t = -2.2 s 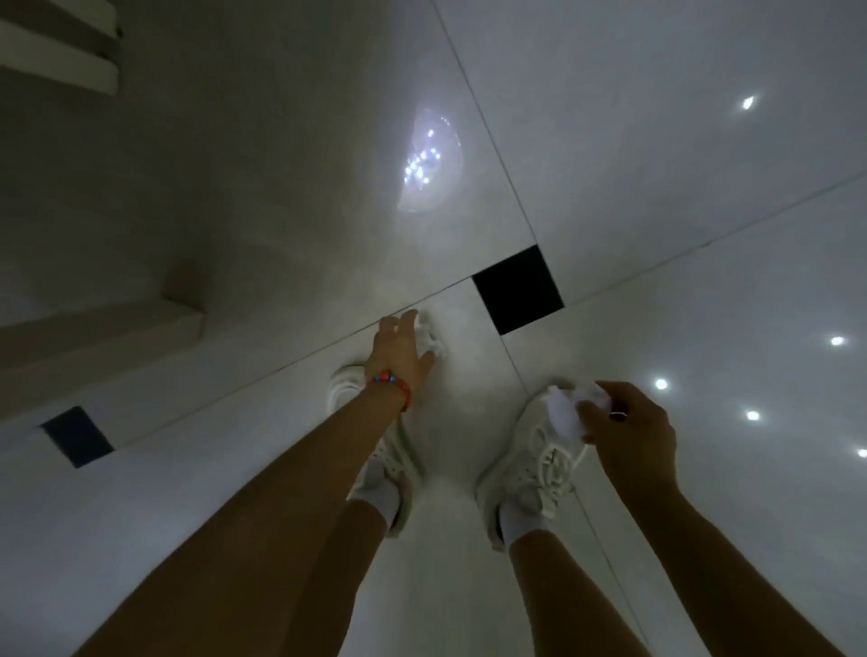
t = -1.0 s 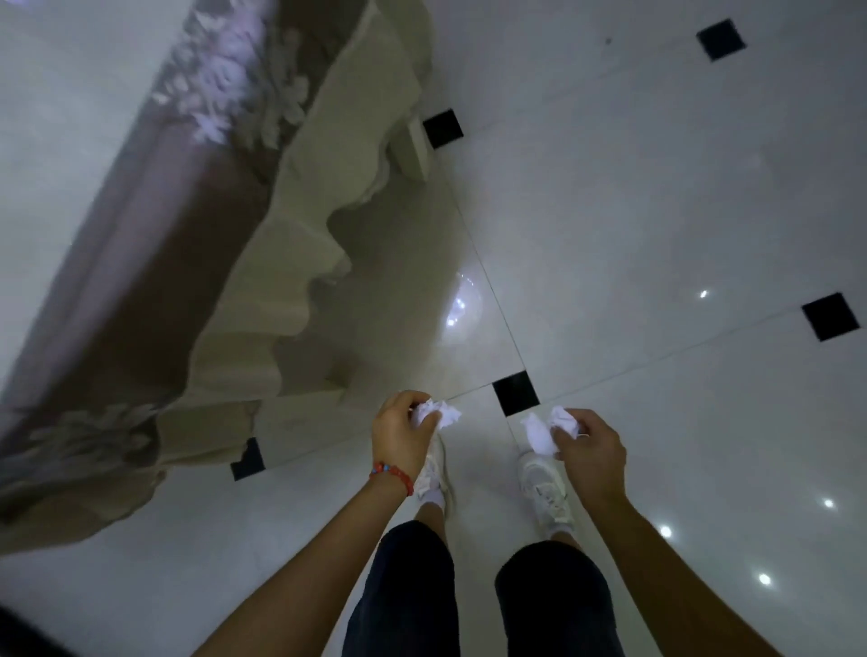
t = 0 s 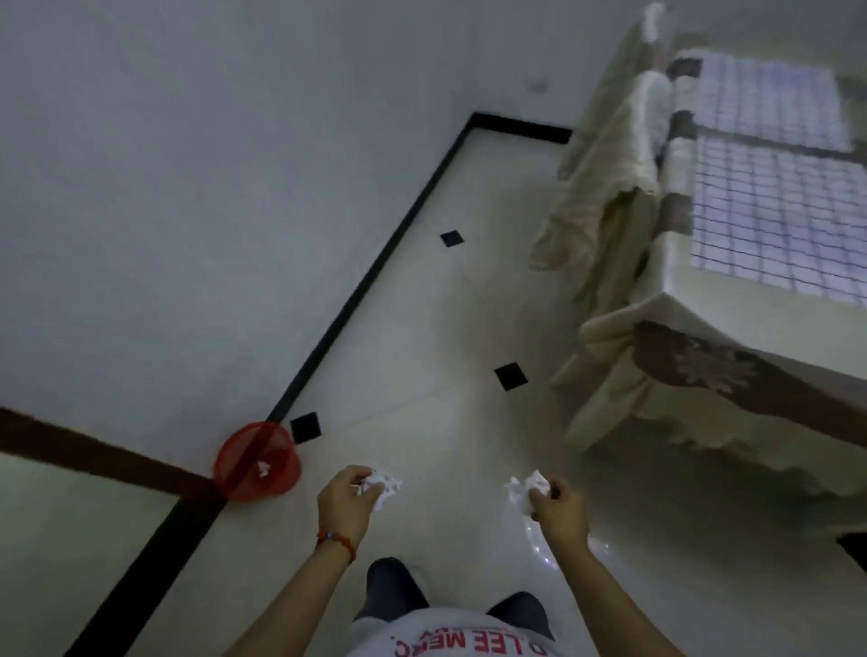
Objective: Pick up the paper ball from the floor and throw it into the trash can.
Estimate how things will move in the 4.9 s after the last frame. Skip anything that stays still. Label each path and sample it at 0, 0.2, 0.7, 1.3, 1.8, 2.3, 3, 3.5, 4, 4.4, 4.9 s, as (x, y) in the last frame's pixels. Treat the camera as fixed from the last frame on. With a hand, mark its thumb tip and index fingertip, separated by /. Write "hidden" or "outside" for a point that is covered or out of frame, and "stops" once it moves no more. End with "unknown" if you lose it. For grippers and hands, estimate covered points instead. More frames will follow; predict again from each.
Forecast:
crumpled white paper ball: (383, 486) (281, 513) (223, 554) (259, 521) (267, 488) (262, 469) (262, 469) (262, 469) hidden hidden hidden
crumpled white paper ball: (530, 490) (459, 451) (375, 417) (343, 424) (300, 451) (273, 460) (273, 460) (273, 460) hidden hidden hidden
left hand: (377, 486)/(380, 479) (256, 513)/(252, 505) (179, 534)/(168, 529) (210, 485)/(206, 487) (225, 461)/(223, 469) (217, 453)/(212, 464) (189, 435)/(196, 440) (266, 445)/(269, 456) (512, 532)/(509, 541) (703, 593)/(694, 600) outside
right hand: (531, 491)/(530, 491) (422, 456)/(424, 455) (321, 402)/(325, 402) (278, 398)/(278, 398) (245, 430)/(251, 428) (236, 429)/(242, 429) (283, 373)/(291, 371) (408, 430)/(415, 429) outside outside outside

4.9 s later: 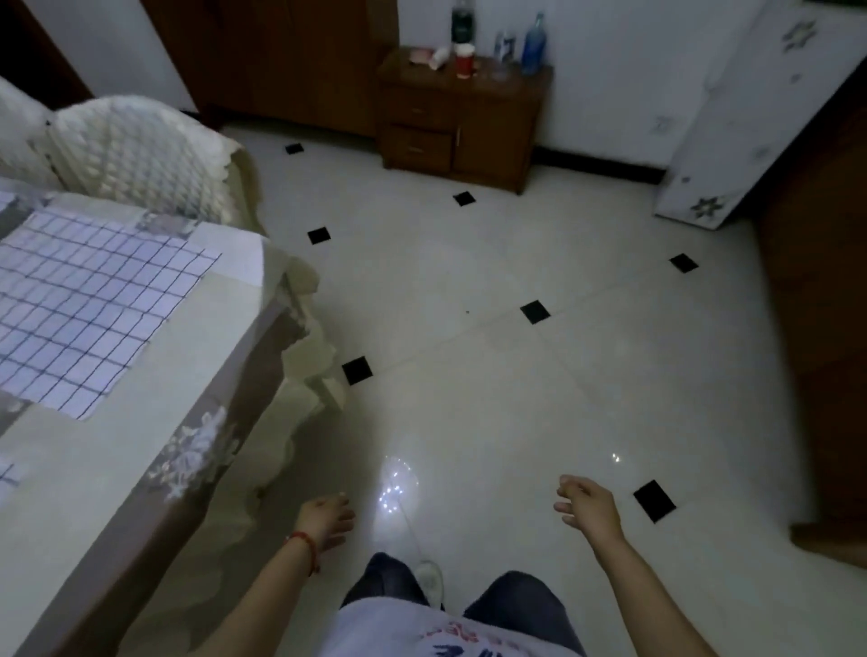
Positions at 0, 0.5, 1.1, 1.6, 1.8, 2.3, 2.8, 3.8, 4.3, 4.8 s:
left hand: (348, 494)/(355, 505) (419, 300)/(423, 307) (369, 246)/(374, 257) (323, 142)/(328, 142) (299, 136)/(304, 137) (233, 145)/(238, 137) (131, 105)/(140, 112) (204, 213)/(211, 216) (249, 248)/(256, 250) (239, 241)/(244, 244)
right hand: (562, 482)/(558, 479) (572, 321)/(568, 326) (485, 192)/(484, 196) (426, 131)/(424, 133) (390, 113)/(390, 117) (275, 88)/(274, 92) (214, 84)/(215, 88) (221, 195)/(222, 200) (253, 243)/(249, 246) (241, 231)/(245, 230)

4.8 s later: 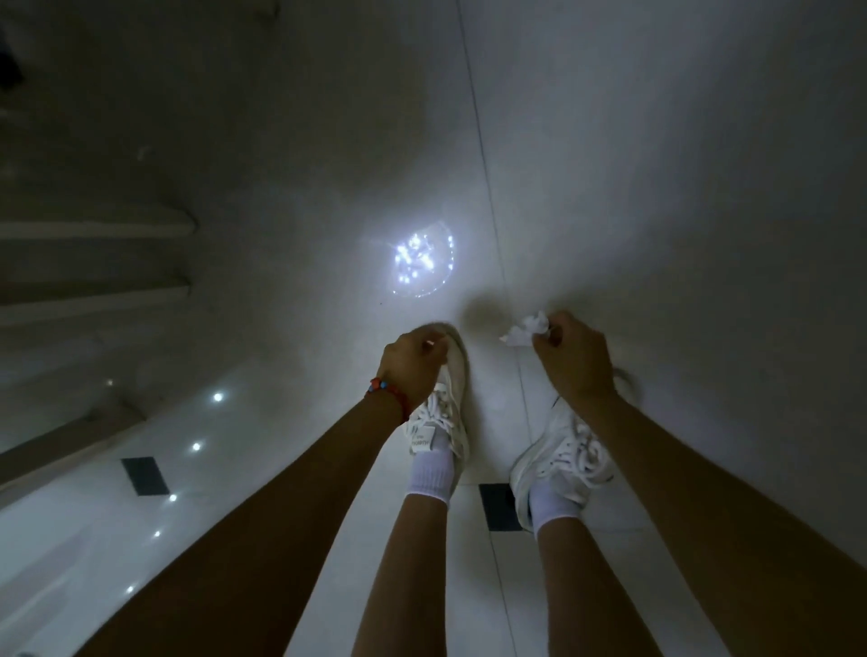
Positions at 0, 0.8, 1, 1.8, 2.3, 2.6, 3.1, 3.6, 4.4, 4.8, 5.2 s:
crumpled white paper ball: (527, 329) hidden hidden hidden hidden hidden hidden hidden outside outside hidden

